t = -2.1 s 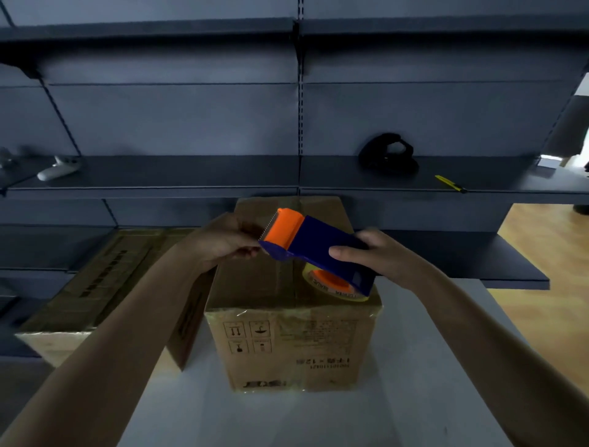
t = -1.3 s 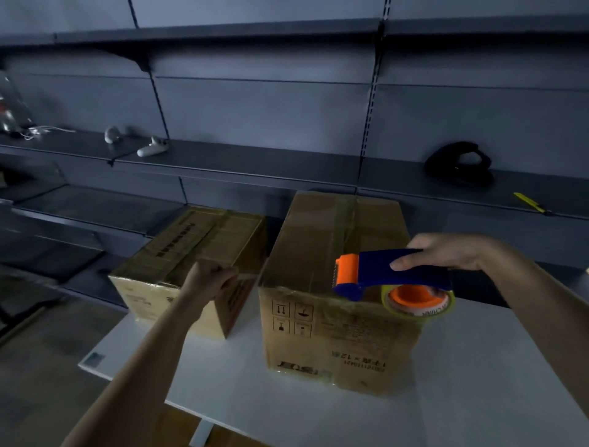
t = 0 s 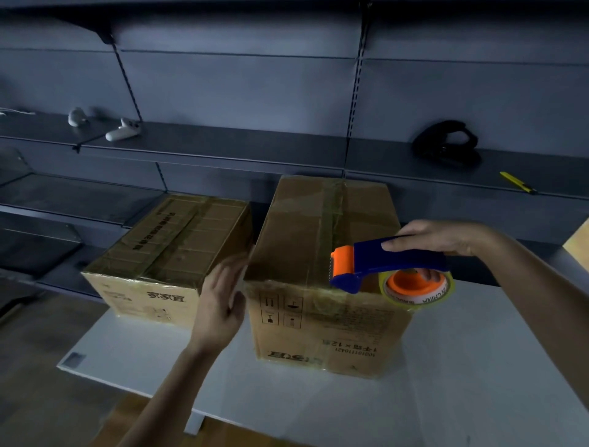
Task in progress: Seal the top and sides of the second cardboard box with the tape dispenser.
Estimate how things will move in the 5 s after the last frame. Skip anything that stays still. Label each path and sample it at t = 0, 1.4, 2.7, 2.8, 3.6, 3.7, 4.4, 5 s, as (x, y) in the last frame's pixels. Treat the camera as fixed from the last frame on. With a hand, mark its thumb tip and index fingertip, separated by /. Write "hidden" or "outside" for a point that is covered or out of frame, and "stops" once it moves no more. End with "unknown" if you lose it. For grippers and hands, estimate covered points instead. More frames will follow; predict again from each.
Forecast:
blue and orange tape dispenser: (390, 265) (417, 264) (469, 289) (471, 290) (483, 288) (484, 288) (455, 313) (402, 354)
left hand: (244, 286)/(247, 262) (303, 287)/(296, 263) (386, 303)/(383, 271) (380, 306)/(384, 271) (379, 306)/(383, 271) (380, 306)/(384, 271) (391, 302)/(394, 277) (385, 304)/(392, 274)
right hand: (377, 244)/(390, 263) (405, 249)/(418, 263) (465, 273)/(477, 288) (473, 272)/(479, 289) (501, 273)/(489, 288) (500, 273)/(491, 290) (447, 294)/(469, 312) (400, 344)/(410, 358)

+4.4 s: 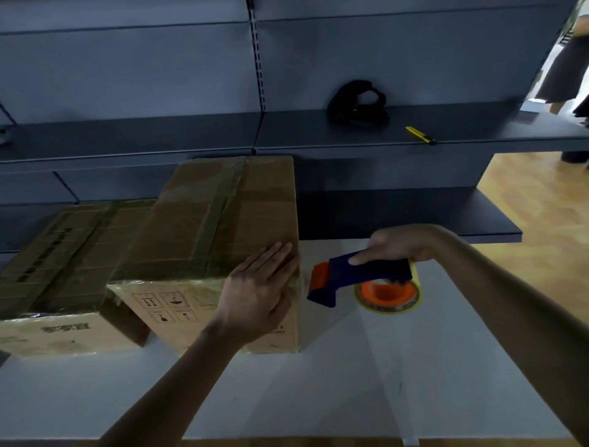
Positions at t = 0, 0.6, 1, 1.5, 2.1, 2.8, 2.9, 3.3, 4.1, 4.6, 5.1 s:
blue and orange tape dispenser: (363, 277) (335, 321) (330, 323) (324, 335) stops
left hand: (291, 283)/(295, 256) (286, 286)/(294, 252) (284, 287)/(293, 253) (286, 296)/(284, 258) (110, 264)/(123, 273) (77, 290)/(91, 262) (72, 272)/(95, 247) (119, 275)/(144, 254) (183, 277)/(197, 251) (181, 272)/(189, 244) (113, 286)/(113, 300)
right hand: (346, 262)/(368, 275) (328, 314)/(339, 326) (319, 318)/(318, 338) (291, 259)/(299, 240) (299, 262)/(283, 280) (292, 272)/(291, 256) (286, 259)/(294, 229) (258, 275)/(250, 250) (206, 280)/(215, 246) (246, 261)/(244, 232) (283, 285)/(263, 249)

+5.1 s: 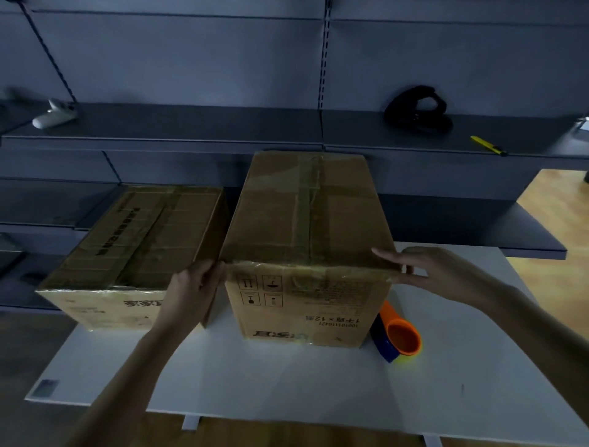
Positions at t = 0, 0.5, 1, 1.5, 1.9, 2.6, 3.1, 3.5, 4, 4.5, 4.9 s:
taller brown cardboard box: (308, 249) (308, 249) (308, 249) (308, 249) (308, 249) (313, 249) (305, 255) (308, 260) (315, 257) (319, 257) (315, 252)
left hand: (219, 267)/(219, 281) (227, 268)/(223, 284) (223, 258)/(221, 233) (252, 268)/(245, 234) (277, 263)/(279, 240) (259, 234)/(261, 211) (343, 327)/(318, 280) (236, 211)/(219, 197) (236, 215)/(212, 212) (262, 212)/(256, 188) (281, 228)/(259, 211)
right hand: (390, 279)/(369, 244) (393, 281)/(381, 246) (388, 280)/(369, 241) (370, 265)/(363, 242) (347, 266)/(337, 240) (338, 274)/(334, 246) (384, 252)/(388, 232) (361, 256)/(394, 232) (394, 234)/(401, 212) (329, 265)/(334, 246) (361, 255)/(349, 233)

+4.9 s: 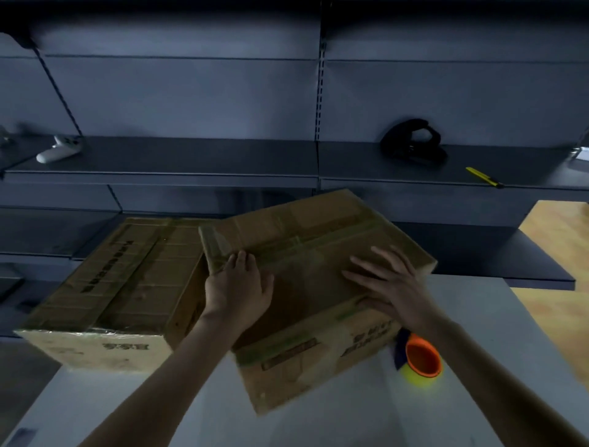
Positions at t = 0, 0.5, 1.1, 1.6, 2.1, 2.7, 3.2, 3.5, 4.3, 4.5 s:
blue and orange tape dispenser: (418, 355) (418, 355) (418, 355) (418, 355) (418, 355) (427, 341) (429, 337) (436, 279) (342, 297) (314, 311)
taller brown cardboard box: (308, 290) (309, 290) (305, 302) (320, 297) stops
left hand: (271, 268)/(250, 249) (249, 246)/(236, 226) (253, 277)/(233, 260) (281, 325)/(277, 287) (327, 317)/(302, 281) (365, 317)/(341, 285) (364, 319)/(344, 280) (366, 314)/(348, 289) (295, 265)/(304, 254) (286, 284)/(287, 284)
right hand: (354, 298)/(342, 272) (241, 386)/(251, 307) (363, 364)/(337, 326) (402, 320)/(387, 297) (396, 316)/(380, 295) (409, 332)/(413, 330) (402, 333)/(410, 329) (412, 294)/(414, 287) (358, 299)/(348, 290) (347, 312)/(329, 294)

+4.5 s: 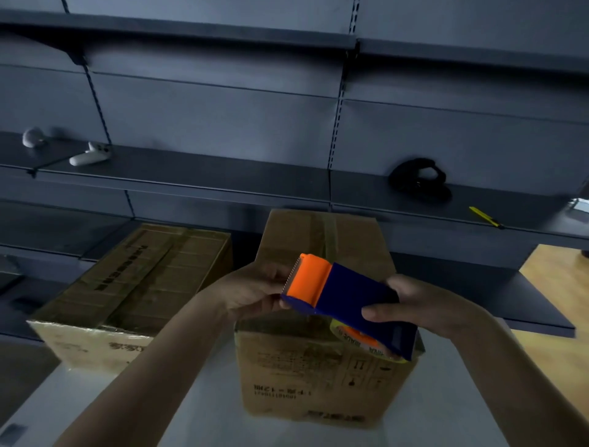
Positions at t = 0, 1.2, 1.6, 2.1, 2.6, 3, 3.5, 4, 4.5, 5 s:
blue and orange tape dispenser: (350, 304) (402, 322) (416, 325) (429, 328) (440, 323) (412, 317) (491, 331) (490, 334) (540, 340) (525, 345)
left hand: (305, 294)/(304, 294) (215, 304)/(223, 315) (219, 313)/(228, 320) (234, 334)/(230, 347) (325, 345)/(301, 315) (286, 327)/(276, 303) (303, 324)/(284, 302) (372, 339)/(351, 311) (372, 331)/(350, 308) (406, 363)/(407, 324)
right hand: (365, 320)/(343, 307) (412, 324)/(400, 329) (424, 325)/(402, 326) (436, 326)/(405, 318) (404, 311)/(406, 317) (369, 299)/(371, 304) (445, 311)/(447, 319) (448, 315)/(445, 323) (518, 335)/(509, 334) (509, 341)/(496, 344)

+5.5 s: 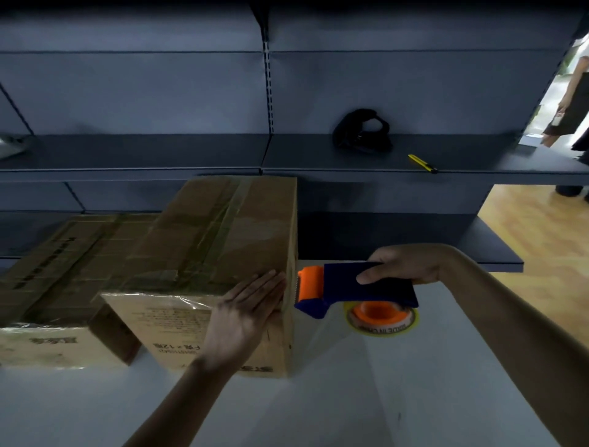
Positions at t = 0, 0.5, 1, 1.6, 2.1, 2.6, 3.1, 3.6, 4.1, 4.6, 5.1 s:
blue and orange tape dispenser: (357, 292) (361, 291) (391, 294) (349, 318) (342, 340) (338, 339) (343, 350) stops
left hand: (278, 306)/(283, 277) (281, 306)/(285, 279) (282, 310)/(284, 277) (280, 322)/(289, 280) (273, 319)/(285, 276) (277, 321)/(287, 276) (278, 316)/(283, 276) (111, 281)/(110, 250) (80, 295)/(87, 320) (98, 288)/(96, 306) (101, 292)/(102, 306)
right hand: (355, 287)/(360, 293) (361, 286)/(366, 293) (387, 284)/(399, 292) (334, 299)/(351, 311) (327, 324)/(346, 333) (324, 329)/(316, 333) (285, 294)/(291, 279) (286, 310)/(282, 313) (266, 317)/(276, 313) (262, 307)/(270, 319) (260, 308)/(261, 315)

